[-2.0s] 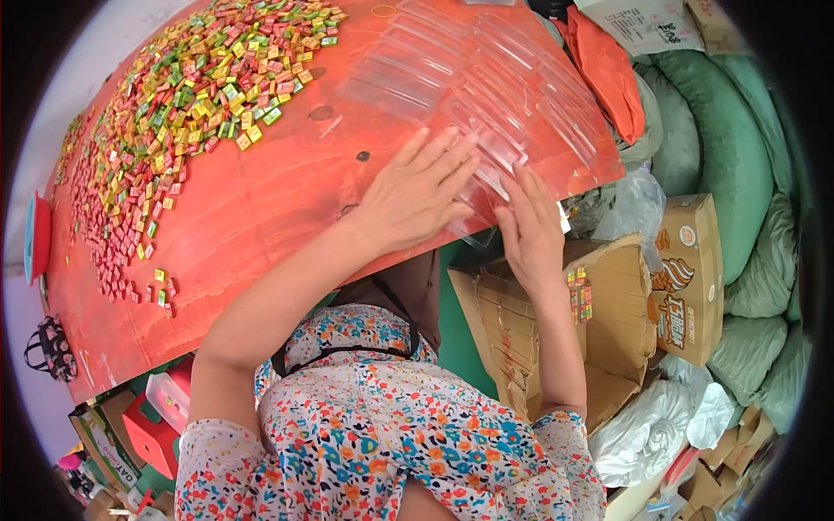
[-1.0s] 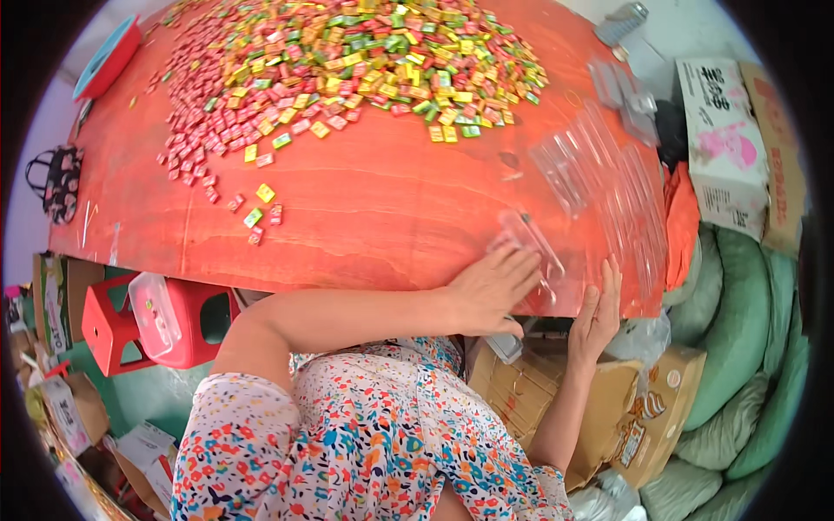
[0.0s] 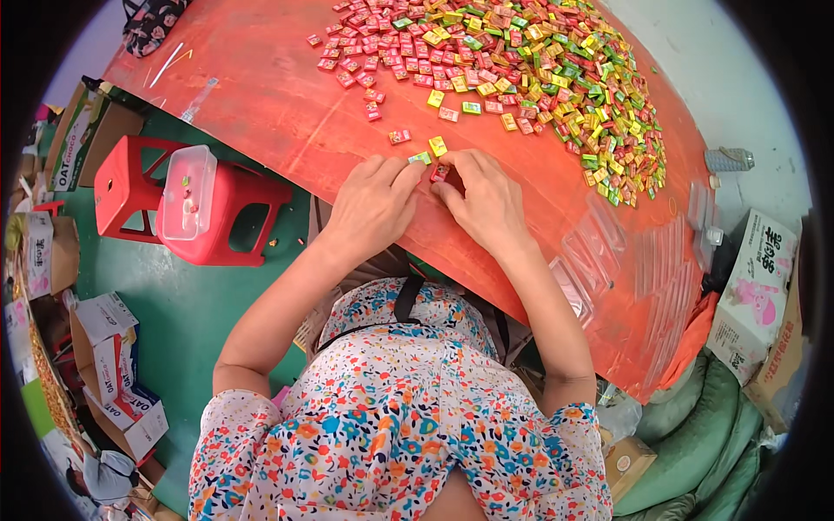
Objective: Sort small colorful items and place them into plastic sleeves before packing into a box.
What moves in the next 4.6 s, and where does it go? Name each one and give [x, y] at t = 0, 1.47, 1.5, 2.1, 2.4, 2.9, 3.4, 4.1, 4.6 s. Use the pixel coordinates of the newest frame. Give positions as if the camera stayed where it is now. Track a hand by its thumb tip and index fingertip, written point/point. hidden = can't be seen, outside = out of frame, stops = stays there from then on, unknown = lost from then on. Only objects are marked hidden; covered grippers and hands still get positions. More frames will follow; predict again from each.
left hand: [409, 192]/[420, 163] [451, 177]/[447, 150] [452, 178]/[448, 149] [446, 124]/[446, 119] [432, 163]/[421, 148] [381, 146]/[389, 125] [397, 169]/[403, 148] [424, 157]/[411, 150] [437, 180]/[438, 144]
right hand: [441, 183]/[447, 160] [481, 179]/[484, 151] [481, 181]/[484, 152] [494, 136]/[491, 116] [493, 182]/[503, 163] [515, 139]/[507, 120] [514, 183]/[513, 158] [463, 177]/[468, 146] [473, 178]/[482, 138]

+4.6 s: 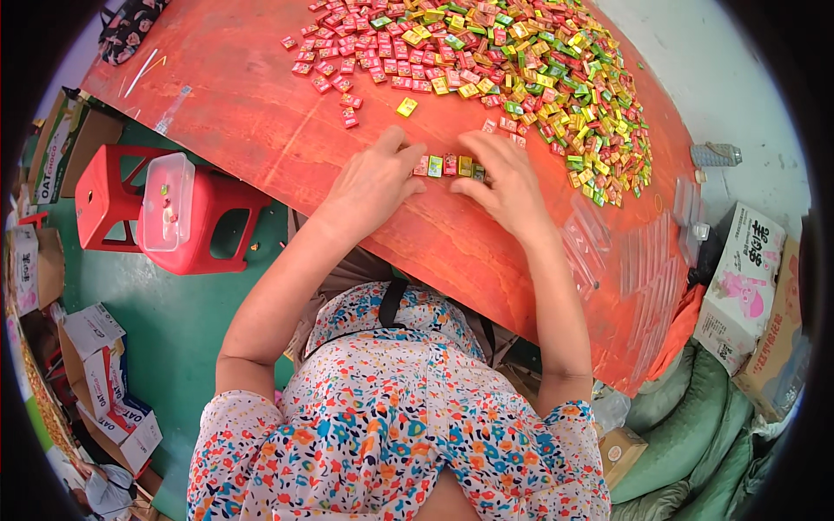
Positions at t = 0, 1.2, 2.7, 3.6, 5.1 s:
row of mixed-color wrapped candies: [450, 165] [583, 218] [600, 230] stops
left hand: [417, 186]/[418, 148] [569, 218]/[575, 204] [443, 169]/[432, 106] [425, 207]/[454, 179] [440, 236]/[453, 215]
right hand: [455, 182]/[463, 140] [580, 229]/[591, 213] [507, 154]/[522, 116] [498, 220]/[494, 195] [490, 218]/[487, 196]

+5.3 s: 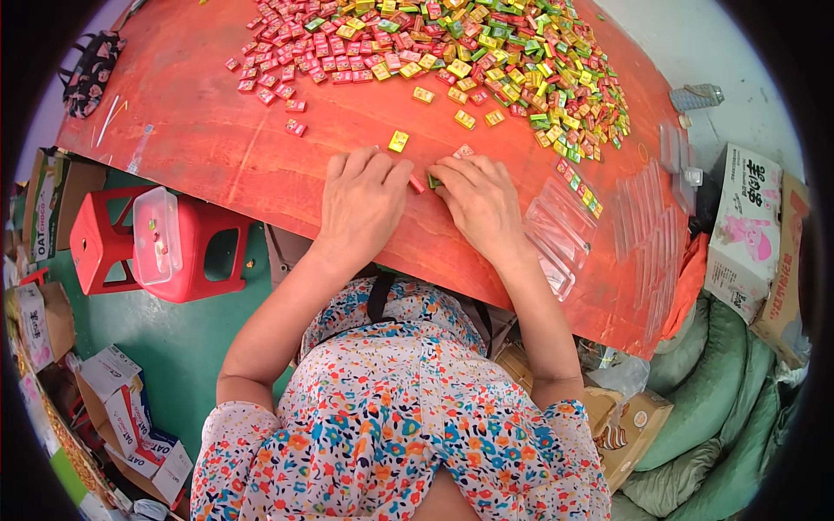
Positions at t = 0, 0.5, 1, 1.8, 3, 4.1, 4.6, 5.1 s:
row of mostly pink wrapped candies: [424, 184] [412, 182] [427, 183] [450, 184] [437, 187] [418, 182] [431, 186] [426, 184]
left hand: [399, 186]/[406, 164] [392, 189]/[394, 163] [403, 192]/[412, 170] [445, 193]/[441, 170] [399, 190]/[402, 171] [371, 192]/[365, 156] [380, 194]/[384, 171] [396, 194]/[407, 161]
right hand: [446, 190]/[438, 169] [422, 193]/[417, 163] [432, 199]/[439, 169] [474, 190]/[475, 165] [488, 181]/[487, 161] [416, 162]/[415, 140] [469, 201]/[472, 172] [448, 202]/[448, 172]

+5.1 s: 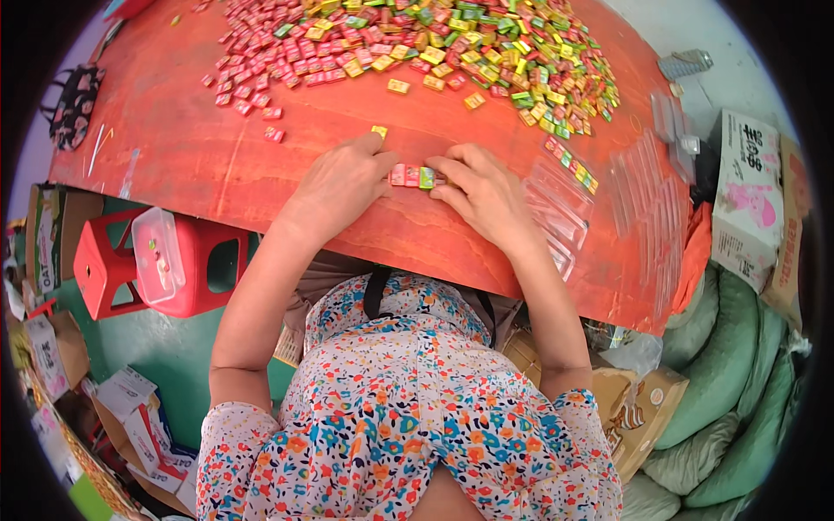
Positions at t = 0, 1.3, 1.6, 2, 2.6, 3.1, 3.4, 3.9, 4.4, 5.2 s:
row of mostly pink wrapped candies: [413, 176] [403, 176] [413, 176] [464, 178] [570, 187] [566, 183] [567, 185] [574, 189] [577, 190] [588, 194]
left hand: [383, 189]/[391, 154] [359, 191]/[367, 147] [386, 191]/[390, 155] [438, 182]/[433, 162] [538, 189]/[549, 165] [521, 221]/[538, 162] [524, 180]/[533, 167] [525, 182]/[537, 172] [524, 180]/[534, 172] [525, 183]/[543, 176]
right hand: [436, 192]/[434, 161] [434, 193]/[433, 164] [433, 193]/[433, 163] [472, 196]/[479, 171] [565, 207]/[572, 187] [543, 215]/[564, 180] [543, 221]/[564, 185] [549, 221]/[563, 187] unknown

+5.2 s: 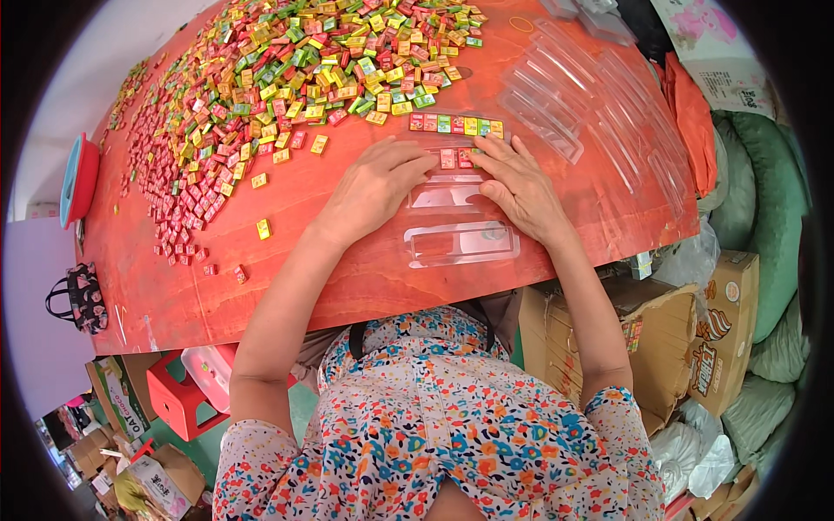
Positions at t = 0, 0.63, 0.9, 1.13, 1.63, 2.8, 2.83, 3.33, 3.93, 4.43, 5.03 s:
row of mostly pink wrapped candies: [452, 158] [460, 157] [443, 158] [414, 178] stops
left hand: [419, 178]/[432, 158] [440, 177]/[439, 158] [438, 191]/[435, 153] [426, 211]/[417, 164] [256, 281]/[238, 258] [262, 260]/[266, 232] [258, 263]/[260, 237] [316, 236]/[302, 212] [332, 229]/[316, 223] [354, 203]/[335, 201] [345, 195]/[336, 181]

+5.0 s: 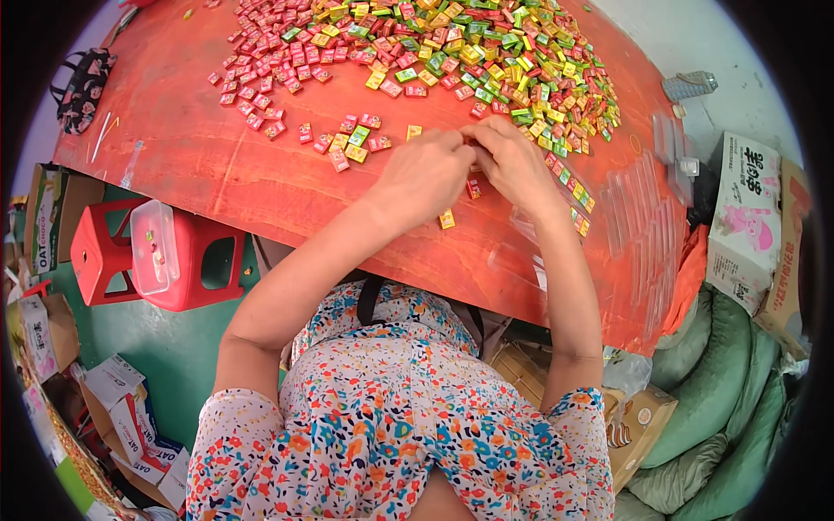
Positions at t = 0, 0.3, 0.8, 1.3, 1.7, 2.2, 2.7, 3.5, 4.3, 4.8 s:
row of yellow and red wrapped candies: hidden [406, 178] [412, 178] [416, 176] [412, 177] [421, 176] [421, 176] [455, 174] [542, 232] [545, 231]
left hand: [458, 169]/[459, 152] [476, 190]/[473, 182] [372, 192]/[369, 177] [384, 191]/[382, 167] [384, 199]/[381, 164] [382, 202]/[379, 167] [380, 207]/[374, 167] [440, 185]/[440, 162] [512, 235]/[532, 203] [512, 274]/[532, 208]
right hand: [472, 149]/[467, 131] [475, 149]/[469, 130] [464, 181]/[460, 159] [452, 187]/[449, 159] [485, 169]/[482, 144] [474, 184]/[474, 155] [464, 208]/[467, 181] [481, 189]/[482, 160] [554, 258]/[567, 236] [535, 273]/[565, 236]

